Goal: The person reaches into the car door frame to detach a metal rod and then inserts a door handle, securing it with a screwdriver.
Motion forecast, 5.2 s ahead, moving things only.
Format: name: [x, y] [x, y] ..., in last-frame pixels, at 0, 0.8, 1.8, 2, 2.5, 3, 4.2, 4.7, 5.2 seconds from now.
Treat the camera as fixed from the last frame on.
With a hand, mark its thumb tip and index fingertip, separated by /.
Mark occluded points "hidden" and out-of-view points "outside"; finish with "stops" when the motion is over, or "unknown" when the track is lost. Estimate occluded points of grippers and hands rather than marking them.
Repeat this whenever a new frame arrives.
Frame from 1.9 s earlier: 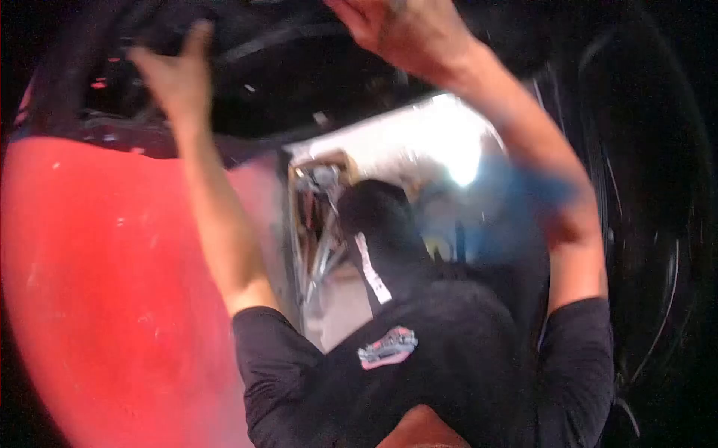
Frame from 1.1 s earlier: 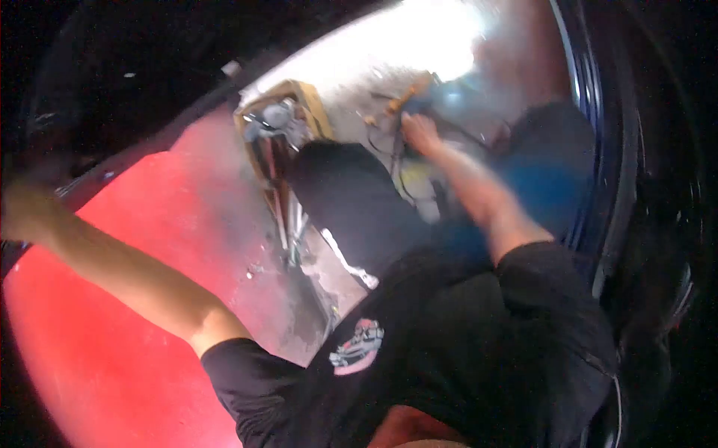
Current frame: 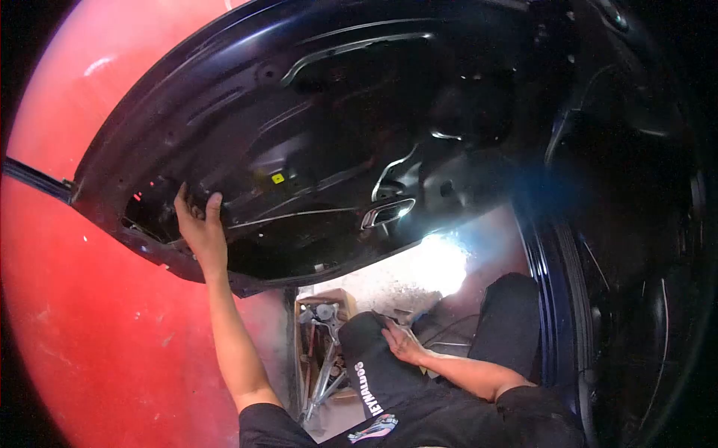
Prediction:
dark-handled flat metal tool: [397, 326] [377, 335] [299, 180] [298, 181] [298, 180] [296, 179] [291, 171] [289, 169] [282, 170]
right hand: [386, 331]/[386, 318] [380, 344]/[376, 332] [319, 184]/[323, 183] [308, 191]/[310, 188] [323, 181]/[319, 178] [310, 180]/[316, 177] [310, 170]/[306, 170] [309, 168]/[307, 167] [302, 158]/[297, 157]

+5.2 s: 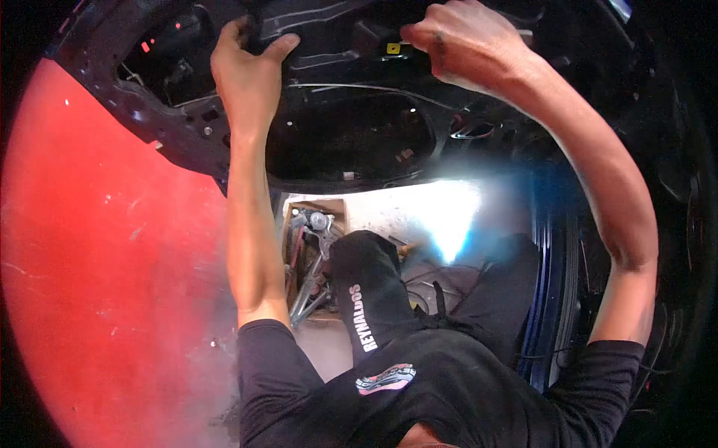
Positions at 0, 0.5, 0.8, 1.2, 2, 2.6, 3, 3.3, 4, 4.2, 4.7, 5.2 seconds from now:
dark-handled flat metal tool: [407, 45] [419, 43] [525, 97] [404, 57] [384, 59] [385, 136] [384, 56] [379, 54] [419, 129] [384, 53] [382, 53] [468, 114]
left hand: [293, 37]/[248, 21] [299, 37]/[259, 19] [296, 40]/[254, 22] [297, 42]/[253, 24] stops
right hand: [442, 44]/[433, 41] [441, 50]/[438, 47] [420, 73]/[426, 73] [430, 70]/[421, 62] [406, 66]/[401, 75] [397, 67]/[389, 72] [424, 78]/[417, 74] [419, 76]/[417, 71] [407, 65]/[400, 77] [421, 72]/[418, 70] [421, 72]/[419, 72] [410, 86]/[413, 84]

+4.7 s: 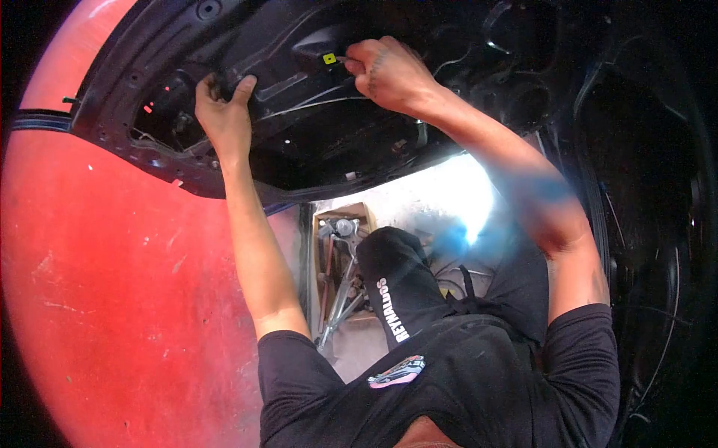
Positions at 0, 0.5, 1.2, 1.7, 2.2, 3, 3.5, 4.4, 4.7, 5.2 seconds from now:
dark-handled flat metal tool: [344, 59] [441, 90] [427, 228] [420, 231] [420, 231] [420, 231] hidden hidden hidden hidden
metal clip pry tool: hidden hidden hidden hidden hidden [390, 89] [372, 93] [372, 90] [365, 90] [366, 89]
left hand: [252, 77]/[221, 72] [251, 76]/[220, 73] [249, 86]/[224, 72] [231, 78]/[210, 84] [263, 81]/[229, 80] [269, 84]/[235, 77] stops
right hand: [354, 66]/[356, 67] [347, 81]/[351, 78] [439, 231]/[440, 230] [455, 258]/[454, 257] [441, 253]/[441, 251] [410, 105]/[414, 105] [384, 105]/[384, 106] [377, 99]/[374, 90] [372, 99]/[368, 98] [369, 96]/[366, 90]

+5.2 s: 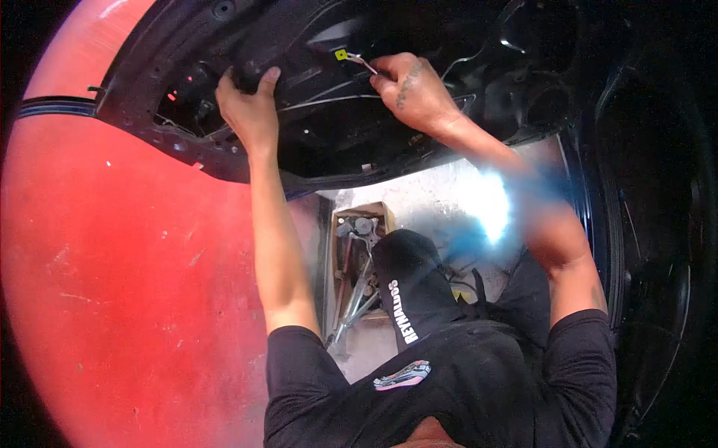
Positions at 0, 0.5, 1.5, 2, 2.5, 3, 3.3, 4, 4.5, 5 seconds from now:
metal clip pry tool: [371, 68] [357, 64] [355, 54] [357, 58] [346, 51] [356, 55] stops
left hand: [274, 70]/[238, 69] [338, 63]/[333, 51] [330, 58]/[329, 49] [329, 58]/[326, 52] [327, 55]/[323, 41] [330, 57]/[328, 46] [335, 56]/[334, 46] [328, 59]/[328, 49] stops
right hand: [374, 76]/[372, 71] [369, 87]/[369, 85] [370, 68]/[373, 69] [375, 81]/[376, 78] [364, 71]/[364, 69] [370, 65]/[370, 65] [382, 75]/[383, 70] [373, 62]/[374, 63] [370, 78]/[370, 74] [374, 73]/[374, 68]

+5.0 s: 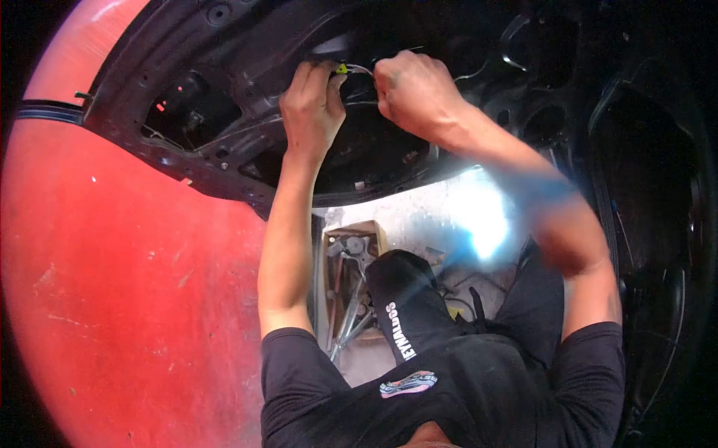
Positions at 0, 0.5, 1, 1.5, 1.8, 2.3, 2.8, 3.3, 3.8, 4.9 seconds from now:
metal clip pry tool: [366, 71] [352, 69] [351, 67] [352, 68] [354, 65] [352, 70] [362, 71] [467, 72] [419, 46] hidden
left hand: [335, 79]/[334, 66] [332, 79]/[331, 68] [333, 76]/[335, 63] [336, 76]/[334, 66] [335, 76]/[336, 64] [338, 78]/[334, 66] [347, 78]/[344, 67] [344, 78]/[343, 70] [328, 84]/[326, 73] [342, 300]/[340, 294]
right hand: [387, 96]/[386, 90] [374, 89]/[369, 78] [377, 82]/[373, 76] [384, 79]/[378, 75] [373, 78]/[373, 72] [383, 79]/[380, 75] [379, 81]/[382, 82] [377, 68]/[378, 67] [351, 83]/[351, 81] [436, 45]/[426, 36]

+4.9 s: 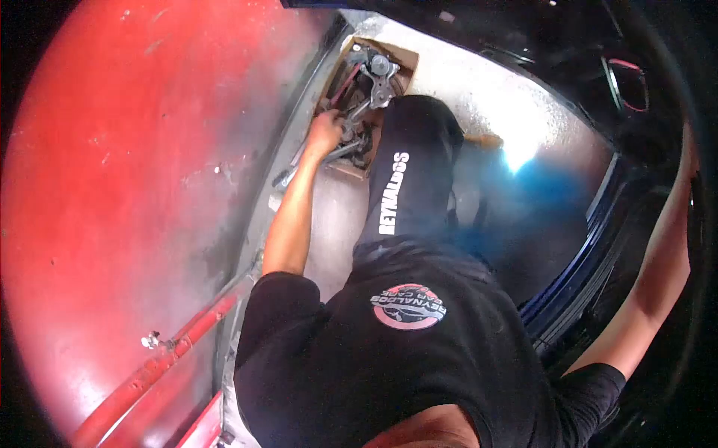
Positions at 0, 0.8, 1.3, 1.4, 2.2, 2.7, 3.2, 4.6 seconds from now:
metal clip pry tool: hidden [507, 175] [503, 178] [502, 175] [504, 183] [502, 181] [501, 181] [511, 144]
left hand: [342, 118]/[343, 110] [434, 1]/outside [444, 18]/[435, 9] [445, 17]/[437, 9] [444, 20]/[434, 11] [440, 18]/[434, 11] [446, 18]/[434, 15] [417, 10]/[405, 1]

